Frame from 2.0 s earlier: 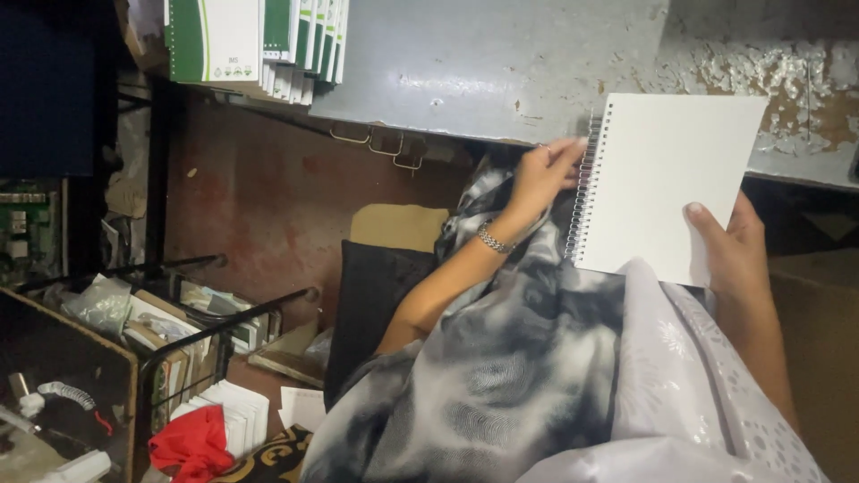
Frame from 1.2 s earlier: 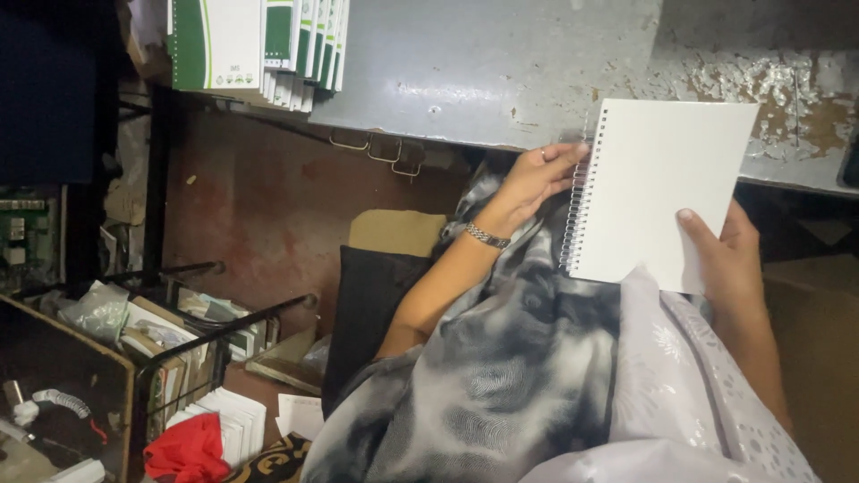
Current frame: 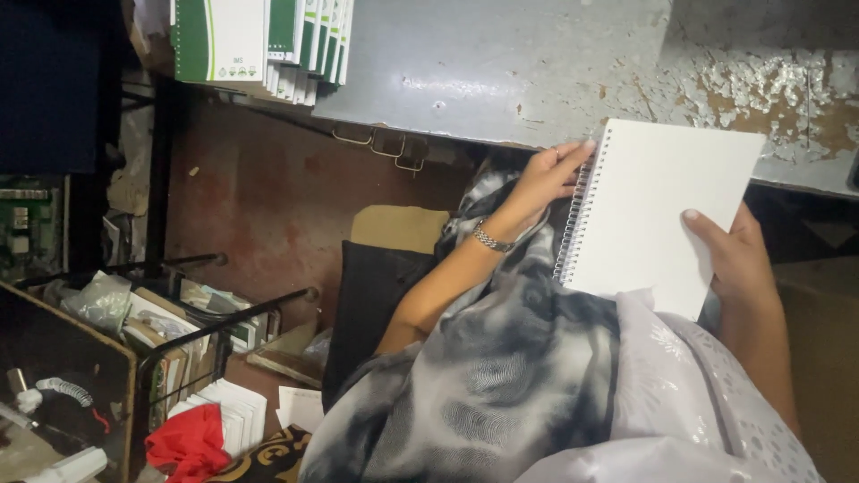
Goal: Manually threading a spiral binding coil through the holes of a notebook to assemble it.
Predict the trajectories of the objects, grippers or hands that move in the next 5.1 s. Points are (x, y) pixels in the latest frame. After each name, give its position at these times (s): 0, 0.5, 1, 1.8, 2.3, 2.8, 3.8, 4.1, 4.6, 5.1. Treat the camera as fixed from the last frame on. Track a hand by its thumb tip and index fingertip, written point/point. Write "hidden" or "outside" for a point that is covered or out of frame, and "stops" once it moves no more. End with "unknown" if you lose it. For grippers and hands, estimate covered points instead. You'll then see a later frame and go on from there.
white spiral-bound notebook: (655, 215) (656, 216) (654, 217) (647, 219) (652, 214) (661, 198) (664, 193) (675, 196) (637, 202) (670, 162)
left hand: (591, 149)/(599, 146) (597, 149)/(597, 146) (599, 133)/(604, 131) (594, 133)/(604, 142) (602, 133)/(601, 128) (615, 116)/(613, 116) (597, 170)/(600, 158) (604, 196)/(602, 174) (590, 159)/(616, 155) (558, 165)/(590, 135)
right hand: (688, 216)/(697, 190) (688, 218)/(702, 195) (686, 220)/(698, 194) (677, 220)/(687, 192) (686, 216)/(698, 192) (691, 204)/(715, 173) (680, 217)/(710, 179) (689, 223)/(722, 185) (677, 244)/(684, 217) (702, 179)/(756, 165)

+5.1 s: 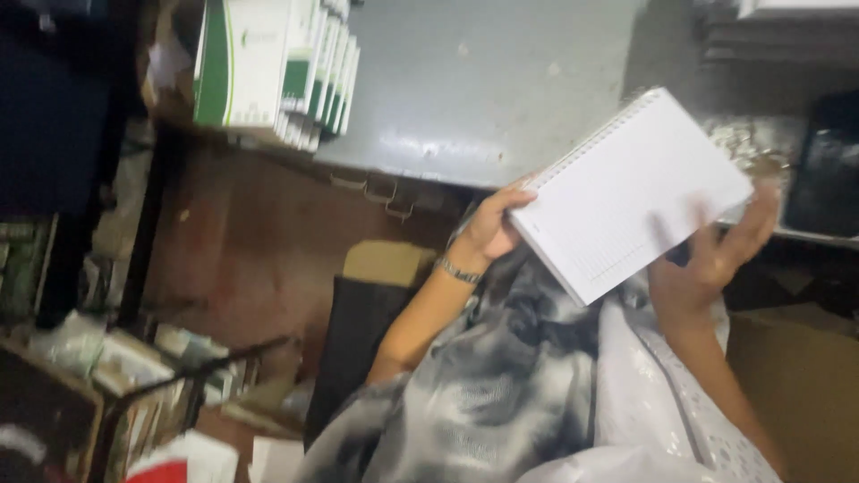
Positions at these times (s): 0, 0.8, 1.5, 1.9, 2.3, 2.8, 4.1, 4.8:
white spiral-bound notebook: (628, 195) outside outside outside outside stops
unbound punched notebook with green cover: (243, 59) (243, 59) (243, 59) (243, 59) (243, 59) (243, 59) (248, 57) (451, 86)
left hand: (535, 197)/(561, 173) (565, 153)/(569, 127) (562, 148)/(571, 139) (560, 149)/(570, 140) (555, 150)/(565, 141) (437, 126)/(446, 119) (210, 83)/(180, 114) (405, 163)/(401, 169)
right hand: (656, 209)/(696, 195) outside outside outside (850, 20)/(830, 40) (645, 141)/(640, 135) (629, 143)/(628, 139) (552, 213)/(557, 139)

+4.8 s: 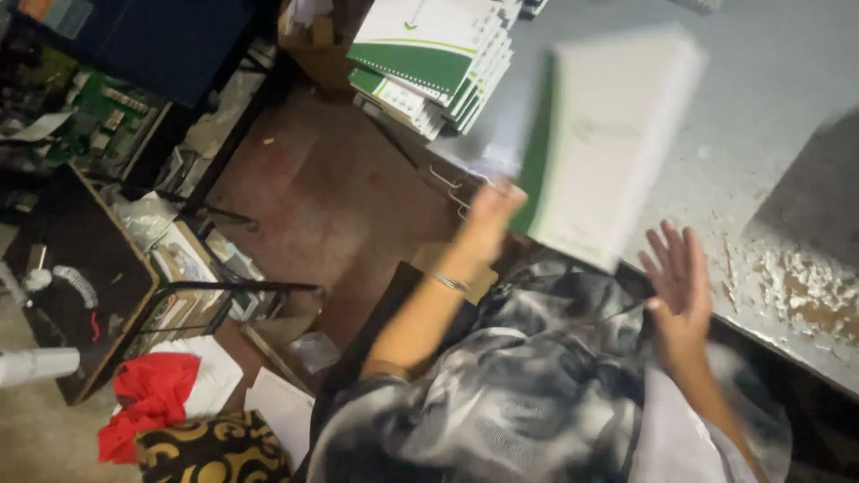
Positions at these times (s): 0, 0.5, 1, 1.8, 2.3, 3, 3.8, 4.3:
unbound punched notebook with green cover: (607, 145) (722, 261) (622, 265) (617, 264) (617, 284) (664, 283) (722, 255) (742, 280)
white punched cover sheet: hidden hidden (617, 261) (795, 264) (649, 292) hidden hidden hidden
left hand: (521, 195)/(514, 198) (657, 263)/(670, 252) (549, 231)/(600, 250) (588, 261)/(596, 255) (588, 261)/(611, 264) (631, 269)/(598, 209) (625, 239)/(625, 209) (662, 243)/(673, 206)
right hand: (656, 306)/(689, 234) (704, 337)/(740, 294) (585, 339)/(585, 297) (836, 335)/outside (670, 335)/(674, 304) (670, 320)/(687, 296) (763, 312)/(806, 291) (779, 329)/(788, 319)

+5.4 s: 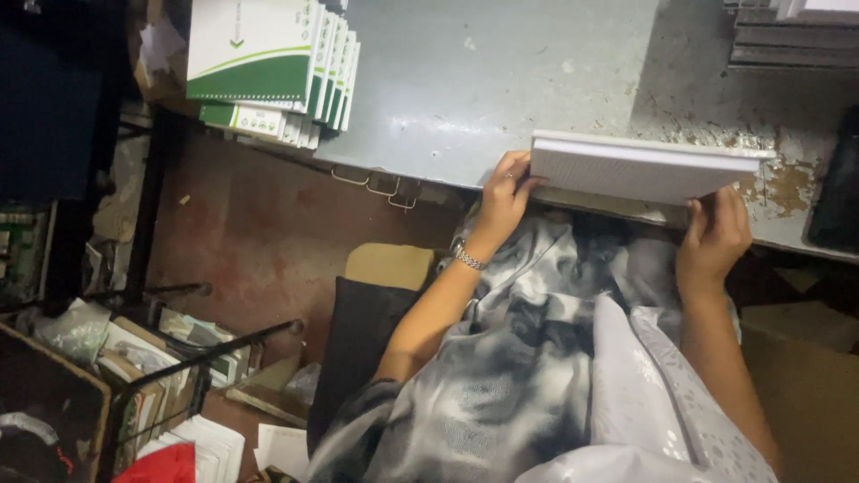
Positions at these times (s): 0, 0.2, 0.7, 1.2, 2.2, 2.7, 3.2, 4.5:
unbound punched notebook with green cover: (642, 169) (629, 164) (613, 192) stops
left hand: (539, 177)/(540, 152) (539, 193)/(523, 166) (541, 211)/(512, 197) (519, 199)/(513, 197) (498, 209)/(512, 214) (523, 235)/(532, 230) (519, 232)/(529, 227) (526, 241)/(530, 225)
right hand: (704, 198)/(710, 197) (698, 214)/(735, 183) (764, 217)/(760, 213) (776, 193)/(771, 197) (746, 183)/(760, 157) (544, 226)/(543, 221) (538, 228)/(534, 223) (536, 230)/(532, 223)

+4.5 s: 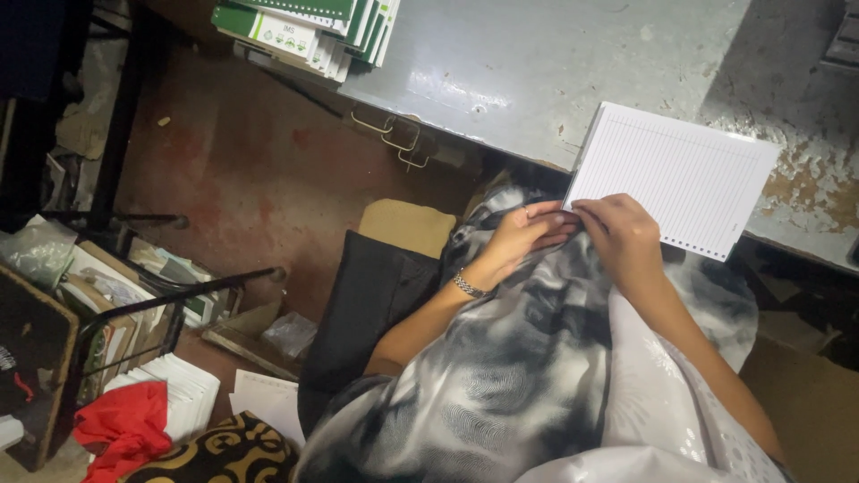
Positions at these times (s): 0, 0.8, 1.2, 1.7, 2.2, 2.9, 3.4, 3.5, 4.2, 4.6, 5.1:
white wire binding coil: hidden hidden hidden hidden hidden hidden hidden hidden outside outside (699, 201)
thin metal pin: hidden (749, 255) (738, 260) (732, 257) (732, 257) (770, 258) hidden hidden hidden hidden hidden
left hand: (562, 220)/(565, 204) (583, 241)/(591, 229) (675, 276)/(696, 264) (686, 275)/(706, 263) (686, 274)/(707, 262) (669, 278)/(688, 265) (568, 220)/(578, 226) (551, 169)/(561, 169) outside outside (696, 201)/(716, 153)
right hand: (580, 210)/(577, 203) (780, 261)/(766, 257) (763, 261)/(753, 261) (749, 255)/(746, 256) (747, 256)/(742, 255) (797, 265)/(786, 263) (823, 168)/(823, 177) (816, 168)/(828, 171) outside (856, 188)/(851, 176) (672, 212)/(678, 197)

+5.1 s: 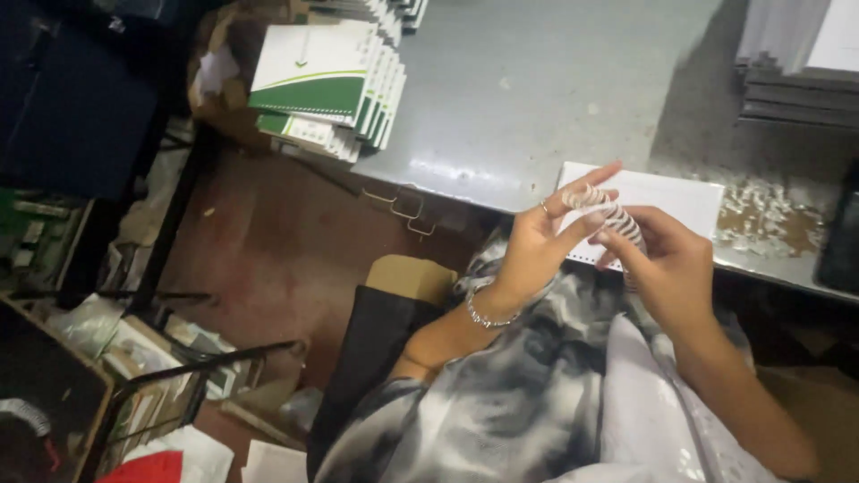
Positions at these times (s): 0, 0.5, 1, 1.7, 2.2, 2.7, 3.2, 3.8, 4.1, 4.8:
white wire binding coil: (613, 219) (636, 251) (630, 261) (633, 256) (633, 263) (642, 264) (650, 248) (637, 248) (643, 253) (574, 255)
left hand: (602, 215)/(614, 180) (610, 252)/(610, 226) (605, 268)/(612, 256) (619, 258)/(622, 254) (617, 268)/(614, 254) (573, 245)/(571, 234) (571, 239)/(568, 227) (568, 239)/(565, 224) (568, 248)/(566, 235) (512, 236)/(510, 228)
right hand: (600, 231)/(604, 220) (633, 267)/(641, 248) (628, 281)/(634, 260) (630, 268)/(640, 255) (627, 301)/(635, 243) (699, 301)/(708, 272) (709, 285)/(736, 241) (692, 277)/(714, 250) (684, 285)/(714, 242) (623, 290)/(643, 272)

